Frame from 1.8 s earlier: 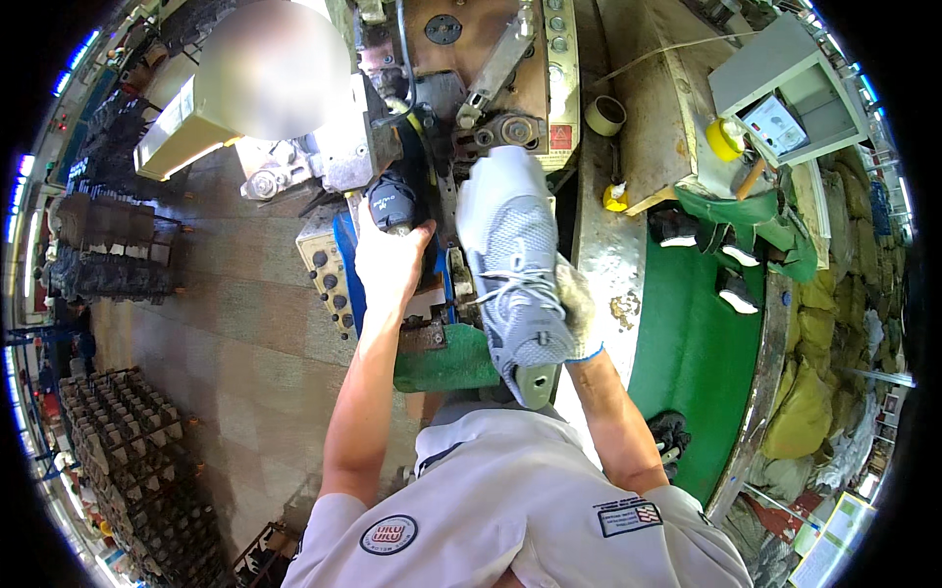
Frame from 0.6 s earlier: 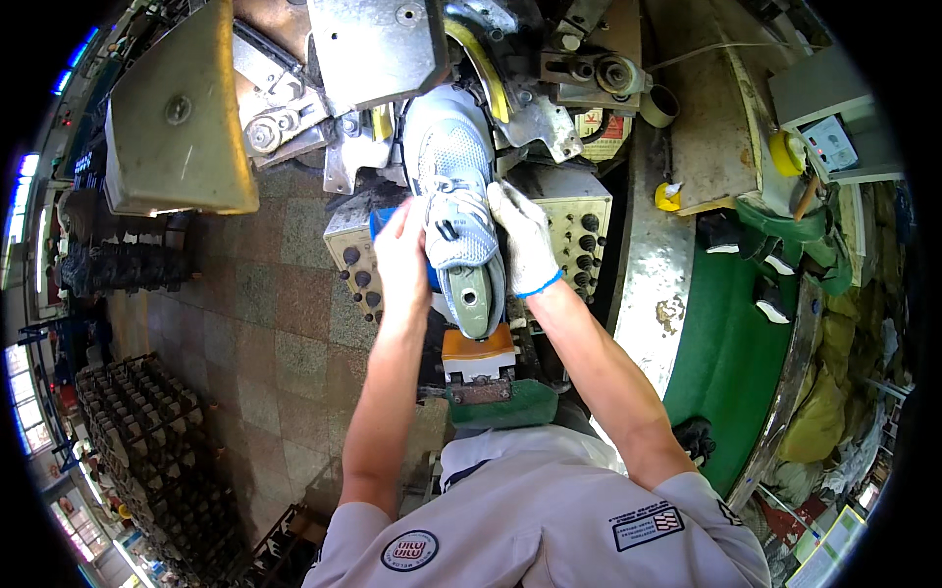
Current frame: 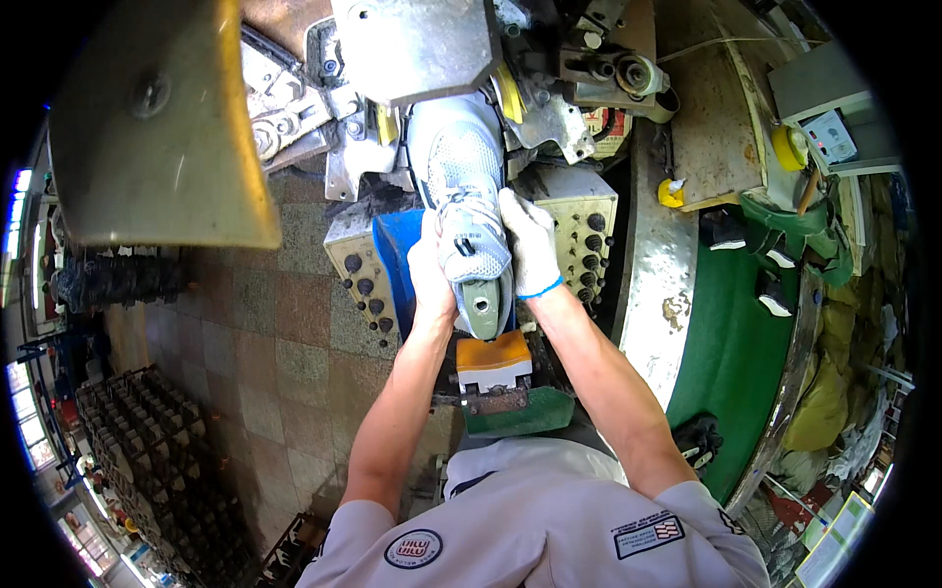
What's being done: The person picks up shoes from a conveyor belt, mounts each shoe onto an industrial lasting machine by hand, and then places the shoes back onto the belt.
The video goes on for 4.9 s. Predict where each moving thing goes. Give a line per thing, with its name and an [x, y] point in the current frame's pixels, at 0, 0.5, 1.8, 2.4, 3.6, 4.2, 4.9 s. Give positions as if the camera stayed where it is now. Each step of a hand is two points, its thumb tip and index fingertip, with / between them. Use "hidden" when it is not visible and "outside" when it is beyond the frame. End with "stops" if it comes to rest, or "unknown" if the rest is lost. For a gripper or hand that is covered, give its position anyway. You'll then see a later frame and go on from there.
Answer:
light gray knit sneaker: [464, 209] [466, 207] [472, 234] [472, 234] [632, 345] [684, 398] [716, 413]
black sneaker on last: hidden hidden [436, 300] [460, 361] [689, 426] stops
left hand: [431, 220]/[461, 218] [432, 223]/[458, 225] [445, 315]/[417, 319] [501, 465]/[461, 385] [579, 393]/[609, 352] [714, 354]/[707, 338] [756, 364]/[745, 363]
right hand: [504, 196]/[485, 199] [503, 190]/[486, 204] [652, 308]/[627, 294] [569, 457]/[568, 321] [747, 331]/[694, 283] [760, 385]/[733, 345] [756, 396]/[752, 365]

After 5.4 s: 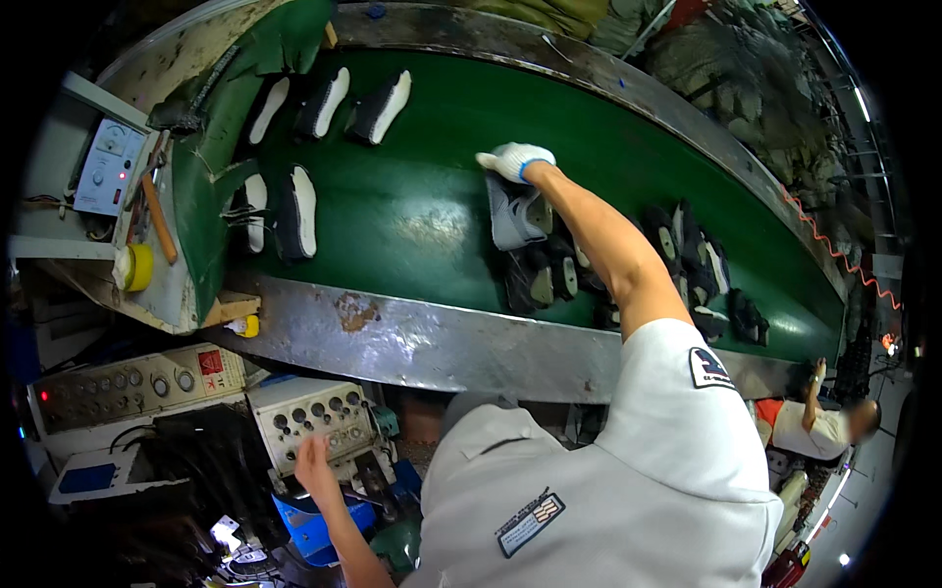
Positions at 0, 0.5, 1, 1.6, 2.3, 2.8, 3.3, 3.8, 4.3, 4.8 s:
black sneaker on last: [380, 109] [380, 109] [387, 117] [310, 451] [280, 578] [276, 570] [276, 571] [276, 564] [285, 572] [285, 572]
left hand: [316, 440]/[314, 435] [360, 527]/[353, 527] [368, 532]/[359, 530] [268, 499]/[268, 481] [279, 584]/[274, 581] [285, 570]/[280, 548] [280, 571]/[280, 548] [293, 553]/[285, 535] [285, 587]/[282, 577] [285, 584]/outside
right hand: [482, 161]/[504, 166] [421, 148]/[439, 145] [374, 117]/[391, 119] [316, 420]/[312, 430] [265, 559]/[264, 552] [261, 548]/[266, 545] [260, 541]/[270, 544] [262, 542]/[275, 545] [271, 454]/[276, 457] [347, 236]/[370, 234]

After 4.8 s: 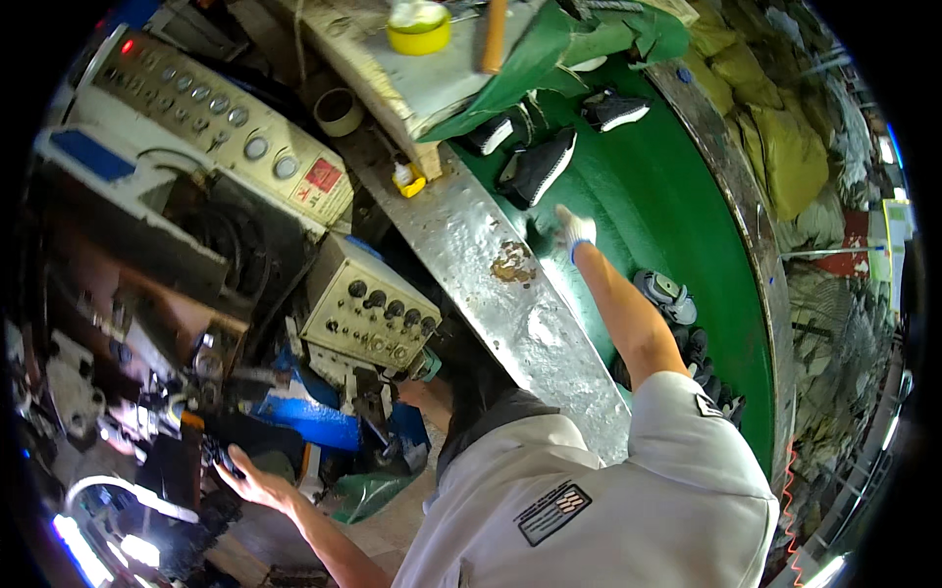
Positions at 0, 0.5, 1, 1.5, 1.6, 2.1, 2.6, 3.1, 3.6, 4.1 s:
black sneaker on last: [258, 448] [255, 436] [219, 438] hidden hidden hidden hidden hidden [367, 407] [371, 415]
black sneaker on last: [537, 166] [547, 169] [440, 343] [279, 450] [271, 446] [250, 426] [241, 419] [252, 414] stops
left hand: [229, 450]/[219, 453] [230, 445]/[212, 448] [247, 429]/[216, 442] [235, 446]/[235, 427] [229, 438]/[230, 426] [226, 430]/[233, 415] [226, 428]/[243, 409] [243, 420]/[247, 398] [371, 436]/[354, 444] [363, 454]/[340, 455]
right hand: [557, 206]/[562, 218] [534, 167]/[565, 177] [463, 319]/[429, 330] [281, 419]/[276, 406] [265, 424]/[258, 407] [237, 397]/[236, 385] [240, 398]/[241, 392] [243, 392]/[249, 400] [413, 342]/[400, 333] [385, 392]/[384, 372]

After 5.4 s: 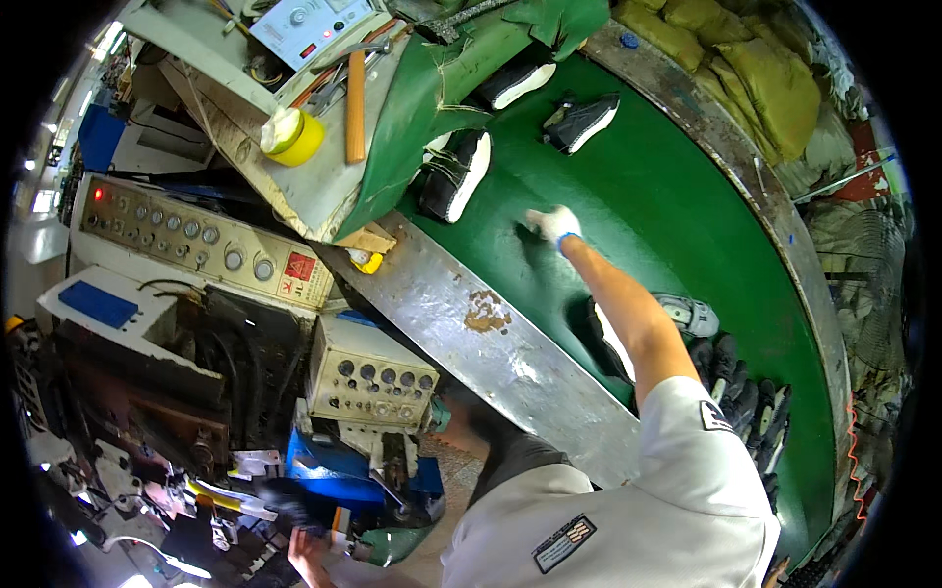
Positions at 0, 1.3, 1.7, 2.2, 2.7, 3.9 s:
black sneaker on last: [294, 504] hidden hidden hidden hidden [398, 496]
black sneaker on last: [453, 173] [351, 470] [286, 472] [283, 464] stops
left hand: [306, 538]/[296, 526] [284, 504]/[287, 501] [253, 514]/[247, 507] [261, 502]/[268, 484] [269, 498]/[272, 481] [399, 507]/[382, 500]
right hand: [531, 214]/[550, 215] [322, 495]/[311, 481] [257, 493]/[254, 476] [263, 469]/[268, 473] [264, 466]/[272, 468] [340, 458]/[340, 442]

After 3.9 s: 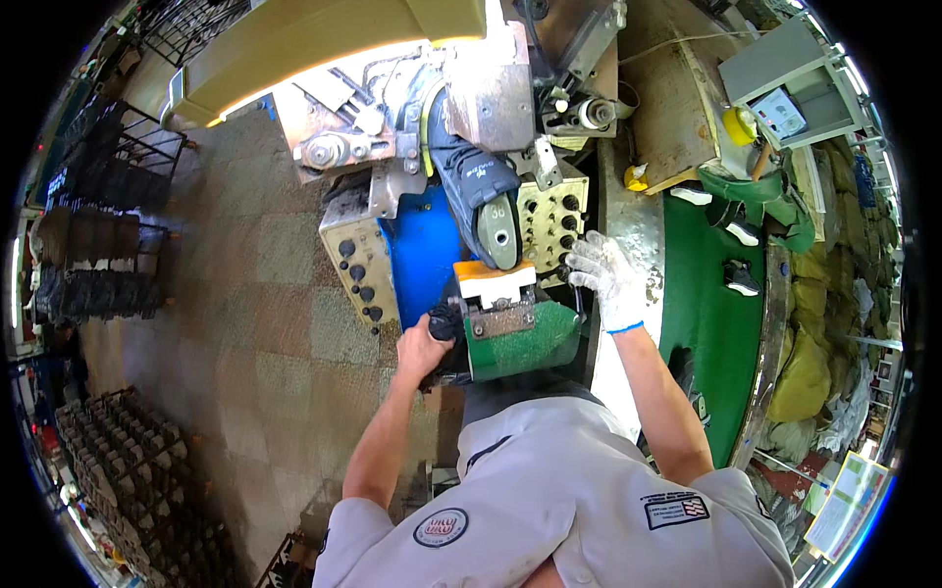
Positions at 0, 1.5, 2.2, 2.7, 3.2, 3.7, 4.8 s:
black sneaker on last: [443, 331] [681, 357] stops
black sneaker on last: [478, 191] [433, 234] hidden hidden hidden hidden hidden
black sneaker on last: [740, 278] [740, 278] [744, 295] [729, 309] [626, 264] [490, 194] [465, 185]
left hand: [449, 341]/[431, 319] [414, 270]/[405, 248] [462, 277]/[453, 298] [461, 272]/[450, 283] [563, 214]/[563, 211] [430, 179]/[416, 164] [422, 174]/[459, 185]
right hand: [613, 247]/[593, 238] [704, 327]/[703, 336] [733, 284]/[730, 295] [719, 325]/[713, 307] [653, 262]/[625, 241] [528, 180]/[507, 165] [496, 165]/[477, 169]

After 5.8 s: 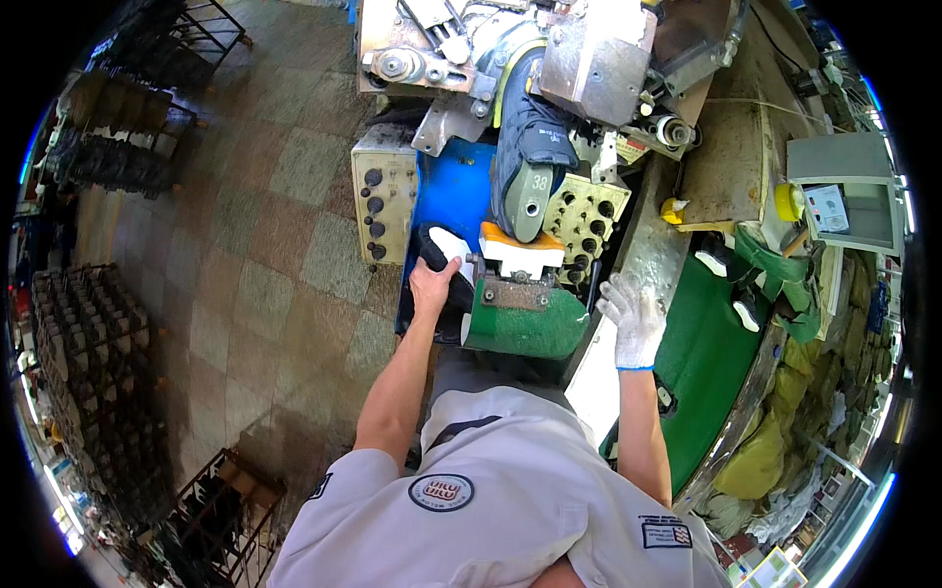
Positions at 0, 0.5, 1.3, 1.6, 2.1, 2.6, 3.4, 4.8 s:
black sneaker on last: [446, 265] [442, 293] [656, 425] [648, 433] stops
black sneaker on last: [531, 154] [531, 154] [504, 124] [551, 162] [682, 421] [685, 433] [688, 444] [688, 444]
black sneaker on last: [715, 259] [715, 259] [715, 259] [715, 259] [715, 259] [715, 259] [705, 265] [533, 150]
left hand: [457, 261]/[433, 256] [490, 301]/[457, 219] [501, 151]/[470, 132] [529, 191]/[519, 185] [694, 397]/[689, 369] [554, 264]/[545, 245] [539, 295]/[538, 288] [490, 114]/[471, 96]
right hand: [651, 292]/[630, 279] [629, 284]/[578, 234] [694, 427]/[681, 438] [690, 373]/[683, 365] [721, 445]/[716, 428] [705, 453]/[701, 461] [702, 252]/[696, 275] [573, 138]/[557, 129]

